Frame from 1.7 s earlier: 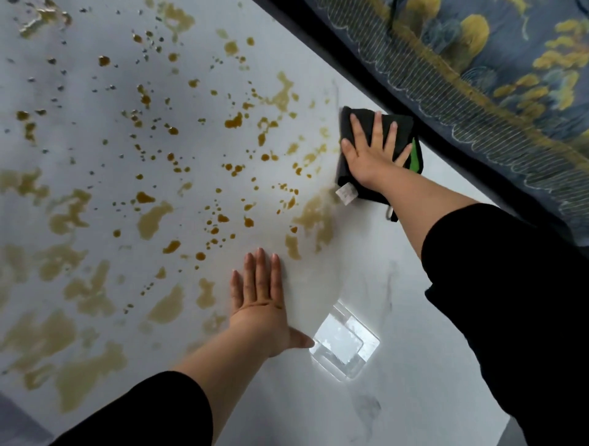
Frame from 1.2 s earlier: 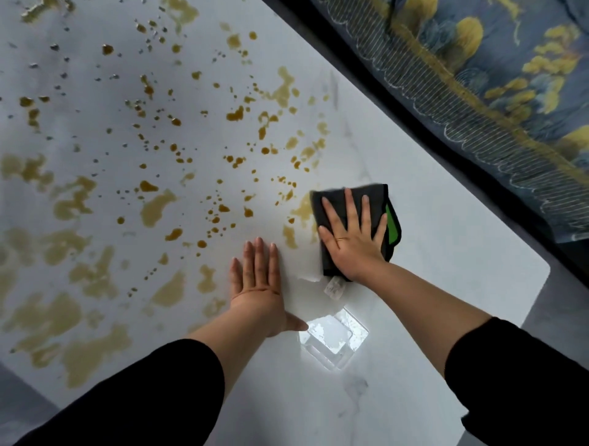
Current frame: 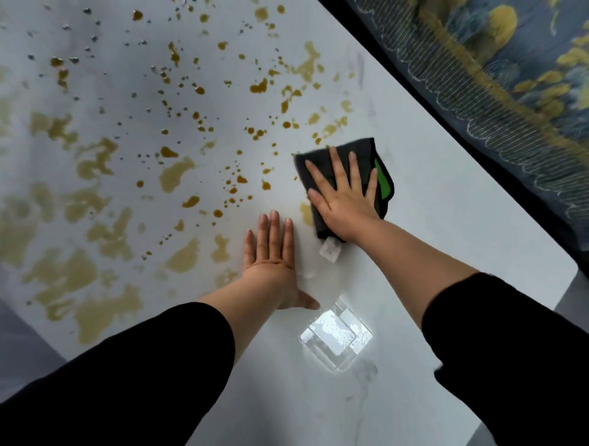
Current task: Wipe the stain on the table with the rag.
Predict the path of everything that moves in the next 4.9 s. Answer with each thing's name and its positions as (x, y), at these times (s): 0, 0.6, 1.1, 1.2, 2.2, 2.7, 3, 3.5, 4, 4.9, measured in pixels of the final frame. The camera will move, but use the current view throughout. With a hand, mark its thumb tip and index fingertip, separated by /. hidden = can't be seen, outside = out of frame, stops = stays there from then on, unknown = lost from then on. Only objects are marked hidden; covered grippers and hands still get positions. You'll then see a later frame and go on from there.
dark gray and green rag: (343, 189) (337, 194) (353, 219) (352, 186) (359, 94) (355, 241) (349, 289) (318, 322) (319, 329) (227, 356)
left hand: (322, 300)/(282, 219) (322, 301)/(281, 218) (322, 302)/(281, 219) (321, 302)/(282, 220) (318, 298)/(282, 222) (324, 301)/(281, 216) (305, 314)/(283, 218) (277, 262)/(286, 220) (277, 260)/(287, 219) (111, 229)/(126, 168)
right hand: (311, 188)/(310, 158) (308, 203)/(301, 175) (322, 221)/(319, 192) (319, 182)/(320, 153) (324, 81)/(328, 58) (321, 243)/(325, 211) (314, 277)/(327, 248) (279, 300)/(305, 275) (282, 303)/(304, 276) (198, 324)/(232, 303)

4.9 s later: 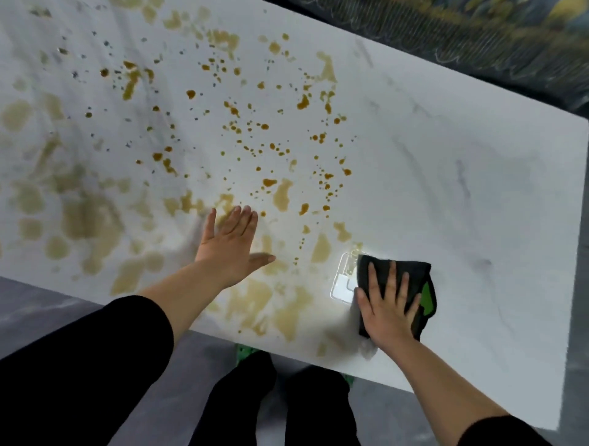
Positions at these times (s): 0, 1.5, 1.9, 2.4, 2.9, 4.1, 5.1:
dark gray and green rag: (396, 298) (340, 268) (332, 276) (308, 329) (304, 316) (285, 281) (273, 274)
left hand: (275, 251)/(252, 207) (273, 260)/(256, 207) (271, 262)/(255, 207) (263, 264)/(255, 207) (260, 263)/(256, 207) (255, 248)/(257, 209) (230, 229)/(255, 207)
right hand: (359, 290)/(374, 264) (304, 268)/(308, 240) (300, 271)/(306, 245) (274, 319)/(289, 292) (275, 299)/(291, 275) (256, 258)/(276, 238) (237, 263)/(247, 237)

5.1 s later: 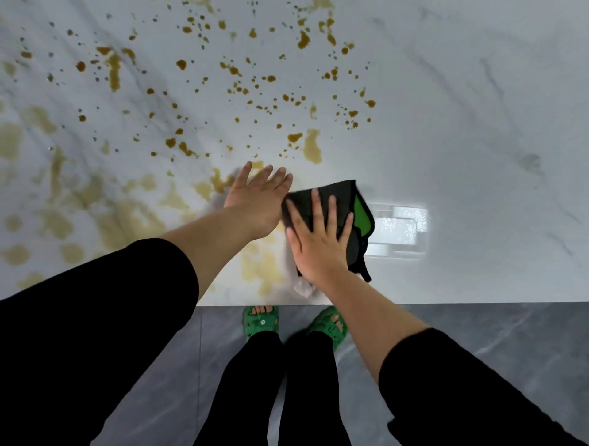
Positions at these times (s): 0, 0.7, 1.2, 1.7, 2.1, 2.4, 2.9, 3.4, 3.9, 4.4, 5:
dark gray and green rag: (329, 228) (337, 278) (360, 251) (366, 240) (357, 260) (344, 188) (343, 177) (342, 163) (366, 161) (382, 157) (390, 118)
left hand: (271, 196)/(289, 166) (270, 196)/(288, 166) (270, 198)/(288, 168) (277, 198)/(289, 167) (278, 198)/(289, 165) (270, 200)/(289, 164) (270, 198)/(290, 164) (267, 199)/(290, 165) (281, 197)/(288, 164) (337, 171)/(295, 115) (350, 189)/(294, 117)
right hand: (289, 228)/(290, 199) (336, 271)/(346, 229) (356, 239)/(358, 234) (341, 248)/(343, 218) (318, 257)/(329, 224) (306, 183)/(312, 151) (310, 187)/(301, 156) (315, 179)/(297, 157) (332, 163)/(331, 132) (348, 154)/(353, 123) (355, 112)/(359, 84)

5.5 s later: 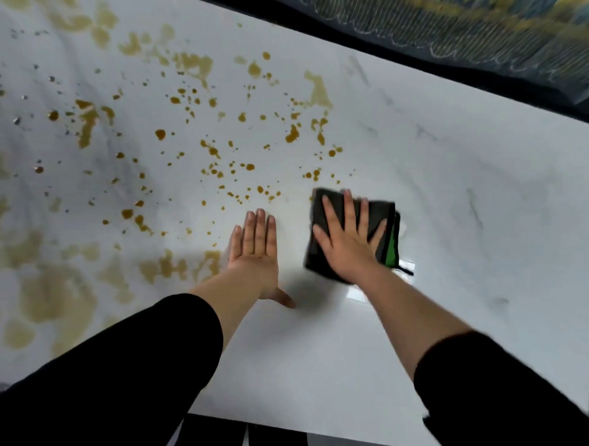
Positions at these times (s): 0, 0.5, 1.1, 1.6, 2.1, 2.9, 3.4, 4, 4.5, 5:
dark gray and green rag: (352, 236) (341, 233) (332, 213) (323, 207) (284, 184) (341, 183) (348, 186) (353, 192) (351, 183) (341, 140)
left hand: (304, 303)/(261, 216) (304, 302)/(259, 215) (299, 300)/(260, 215) (296, 301)/(262, 217) (296, 301)/(265, 220) (299, 301)/(263, 215) (299, 300)/(263, 215) (312, 237)/(279, 164) (316, 240)/(281, 158) (311, 236)/(280, 162)
right hand: (318, 223)/(328, 194) (305, 228)/(311, 198) (304, 225)/(293, 198) (303, 225)/(284, 205) (269, 209)/(245, 196) (307, 182)/(303, 156) (315, 179)/(317, 153) (318, 182)/(324, 154) (315, 175)/(323, 146) (307, 131)/(313, 105)

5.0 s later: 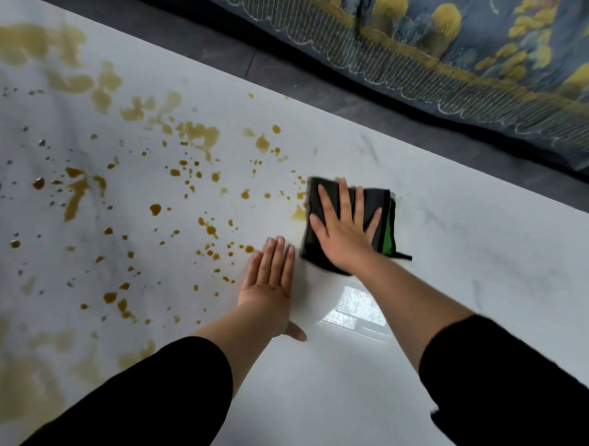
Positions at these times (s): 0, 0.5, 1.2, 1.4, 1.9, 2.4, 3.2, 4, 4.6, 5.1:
dark gray and green rag: (349, 225) (330, 179) (314, 162) (318, 195) (291, 146) (296, 143) (349, 217) (301, 356) (287, 342) (281, 347)
left hand: (310, 329)/(283, 245) (308, 332)/(286, 246) (308, 333)/(286, 245) (309, 332)/(285, 246) (305, 334)/(285, 245) (307, 331)/(285, 246) (311, 331)/(284, 244) (219, 342)/(227, 318) (110, 364)/(82, 291) (94, 403)/(72, 316)
right hand: (313, 213)/(321, 185) (291, 166)/(306, 140) (273, 149)/(289, 123) (270, 191)/(286, 158) (241, 138)/(262, 108) (247, 138)/(263, 107) (304, 220)/(313, 184) (250, 346)/(279, 305) (239, 331)/(266, 290) (233, 331)/(262, 292)

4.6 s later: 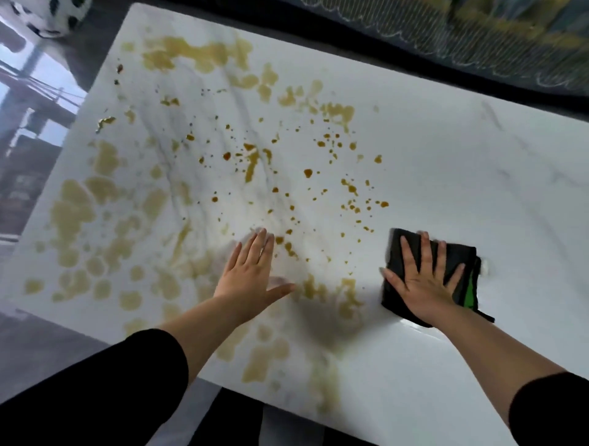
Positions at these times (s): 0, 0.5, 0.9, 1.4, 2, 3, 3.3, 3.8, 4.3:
dark gray and green rag: (431, 278) (427, 280) (415, 327) (368, 387) (343, 402) (346, 323) (333, 372) (342, 305) (332, 297)
left hand: (295, 282)/(267, 230) (283, 311)/(263, 248) (278, 334)/(273, 258) (279, 339)/(274, 260) (278, 341)/(274, 261) (277, 342)/(273, 261) (277, 340)/(274, 260) (278, 338)/(274, 260) (276, 329)/(276, 258)
right hand: (384, 269)/(404, 236) (381, 267)/(402, 237) (372, 306)/(396, 278) (331, 361)/(364, 337) (304, 380)/(338, 354) (306, 304)/(335, 278) (289, 356)/(318, 325) (300, 291)/(325, 262) (289, 284)/(312, 255)

